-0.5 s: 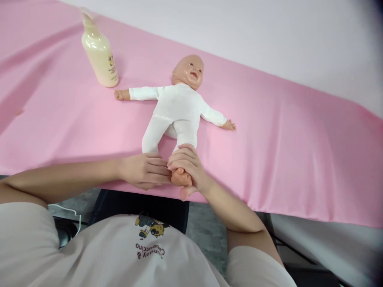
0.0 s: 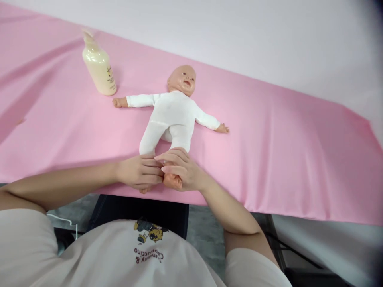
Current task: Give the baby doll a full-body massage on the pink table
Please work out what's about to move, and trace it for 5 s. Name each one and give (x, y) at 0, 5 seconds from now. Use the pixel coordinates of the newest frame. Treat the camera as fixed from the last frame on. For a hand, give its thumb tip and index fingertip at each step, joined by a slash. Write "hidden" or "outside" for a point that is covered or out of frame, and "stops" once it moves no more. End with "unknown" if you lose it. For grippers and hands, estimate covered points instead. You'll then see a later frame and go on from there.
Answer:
right hand: (164, 176)/(159, 172) (187, 125)/(193, 113)

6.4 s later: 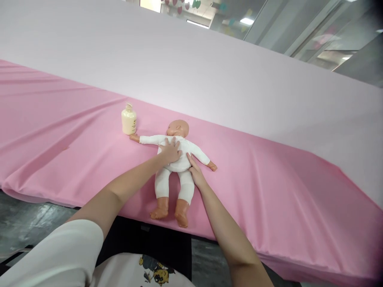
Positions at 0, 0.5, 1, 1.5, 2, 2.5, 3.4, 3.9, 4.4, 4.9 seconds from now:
left hand: (182, 151)/(179, 142) (182, 151)/(181, 144) (143, 102)/(153, 105) (131, 106)/(130, 104) unknown
right hand: (187, 167)/(186, 154) (184, 156)/(184, 151) (172, 147)/(173, 142) (174, 147)/(174, 142) (175, 146)/(176, 140) stops

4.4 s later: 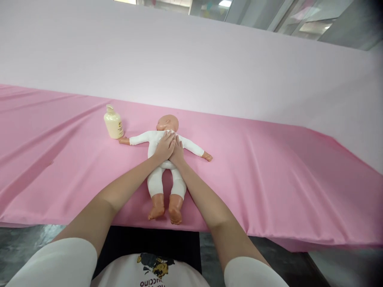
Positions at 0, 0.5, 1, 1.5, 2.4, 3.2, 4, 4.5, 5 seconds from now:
left hand: (175, 141)/(177, 135) (170, 142)/(168, 131) (167, 159)/(174, 153) (167, 154)/(171, 149) (166, 155)/(167, 156) (164, 152)/(165, 152) (164, 151)/(166, 149) (166, 145)/(165, 145) unknown
right hand: (167, 146)/(169, 135) (168, 157)/(170, 146) (162, 156)/(158, 146) (167, 143)/(171, 134) (170, 158)/(170, 157) (173, 154)/(171, 153) (174, 150)/(170, 152) (172, 146)/(171, 146) (168, 142)/(171, 146)

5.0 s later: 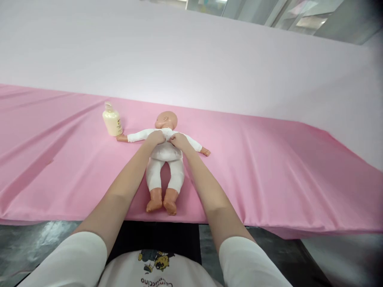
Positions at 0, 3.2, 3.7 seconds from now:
right hand: (167, 139)/(170, 143) (172, 137)/(169, 136) (173, 137)/(168, 134)

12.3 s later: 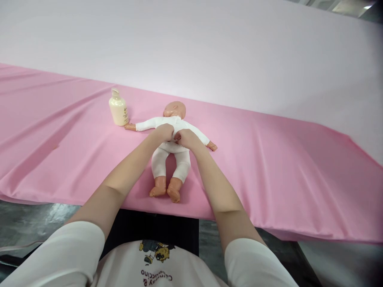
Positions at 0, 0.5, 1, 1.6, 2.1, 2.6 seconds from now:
right hand: (177, 141)/(173, 140) (177, 136)/(174, 136) (180, 132)/(176, 131) (181, 130)/(180, 120) (180, 130)/(178, 125) (190, 132)/(188, 136)

